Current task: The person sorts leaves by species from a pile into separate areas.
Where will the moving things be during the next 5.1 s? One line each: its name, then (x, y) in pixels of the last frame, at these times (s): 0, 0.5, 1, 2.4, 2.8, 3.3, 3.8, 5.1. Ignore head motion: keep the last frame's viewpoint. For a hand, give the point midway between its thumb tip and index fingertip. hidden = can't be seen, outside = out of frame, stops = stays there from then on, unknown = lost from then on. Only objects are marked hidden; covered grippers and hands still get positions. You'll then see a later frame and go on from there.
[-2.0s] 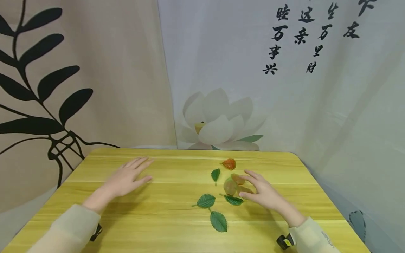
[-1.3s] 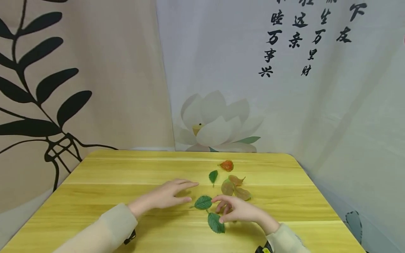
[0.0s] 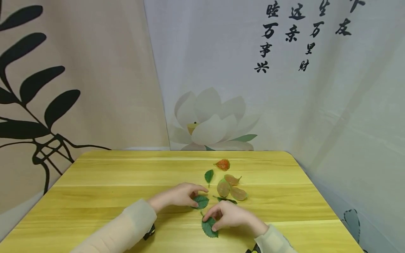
broad serrated green leaf: (201, 202) (201, 199) (193, 186) (110, 171) (110, 178) (110, 181) stops
large serrated green leaf: (209, 226) (209, 226) (209, 226) (209, 226) (209, 226) (209, 223) (189, 202) (133, 178)
left hand: (200, 199) (199, 196) (192, 184) (108, 168) (109, 174) (109, 179) stops
right hand: (204, 225) (204, 226) (204, 225) (204, 226) (203, 224) (203, 221) (183, 199) (130, 177)

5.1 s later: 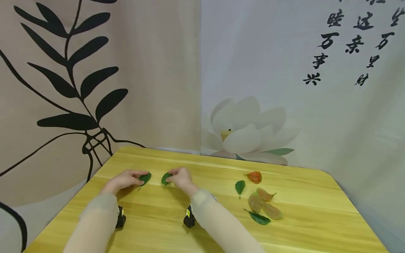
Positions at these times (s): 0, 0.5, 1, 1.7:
right hand: (163, 177) (157, 179) (155, 179) (159, 173)

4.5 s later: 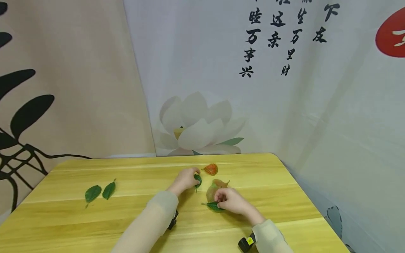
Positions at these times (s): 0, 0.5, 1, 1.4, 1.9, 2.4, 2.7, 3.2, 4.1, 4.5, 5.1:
small green leaf: (197, 181) (199, 181) (196, 180) (197, 179) (196, 179) (184, 179) (177, 179) (167, 177) (128, 176) (128, 183) (129, 188)
left hand: (197, 178) (196, 179) (195, 177) (195, 176) (194, 176) (183, 176) (176, 176) (166, 174) (126, 173) (126, 181) (127, 187)

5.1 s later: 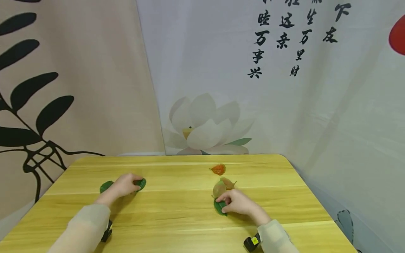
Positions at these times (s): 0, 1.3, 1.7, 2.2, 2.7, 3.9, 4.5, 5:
glossy dark green leaf: (220, 207) (193, 185) (172, 181) (157, 182) (154, 184) (153, 185) (156, 184) (158, 184)
left hand: (139, 183) (137, 183) (137, 184) (137, 183) (136, 183) (136, 184) (135, 182) (146, 176)
right hand: (215, 206) (187, 186) (166, 180) (152, 182) (149, 184) (147, 185) (147, 180) (175, 175)

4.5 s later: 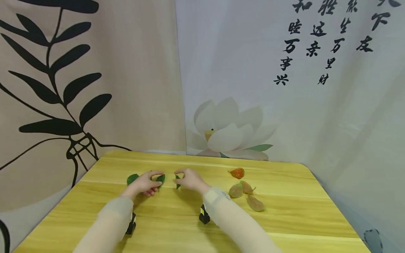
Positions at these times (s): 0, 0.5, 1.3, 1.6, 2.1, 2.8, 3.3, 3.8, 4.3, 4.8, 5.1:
green-tipped orange leaf: (236, 190) (236, 190) (236, 190) (236, 190) (238, 187) (238, 189) (238, 184) (233, 182) (231, 183) stops
oval orange leaf: (255, 204) (255, 204) (255, 204) (256, 201) (253, 198) (252, 199) (253, 195) (255, 195) (256, 197) stops
left hand: (158, 177) (170, 173) (225, 180) (238, 185) (238, 189) (237, 192) (235, 187) (230, 182) stops
right hand: (170, 176) (197, 174) (248, 192) (248, 195) (247, 197) (248, 200) (249, 198) (253, 193) stops

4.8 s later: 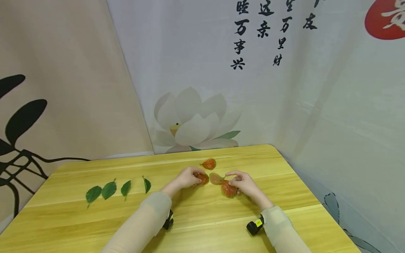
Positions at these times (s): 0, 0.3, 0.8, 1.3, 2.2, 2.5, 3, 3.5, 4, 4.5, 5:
green-tipped orange leaf: (202, 179) (202, 178) (200, 179) (194, 176) (156, 199) (138, 208) (127, 211) stops
left hand: (200, 177) (200, 177) (198, 176) (192, 174) (154, 197) (135, 205) (125, 209) stops
right hand: (223, 178) (224, 180) (222, 185) stops

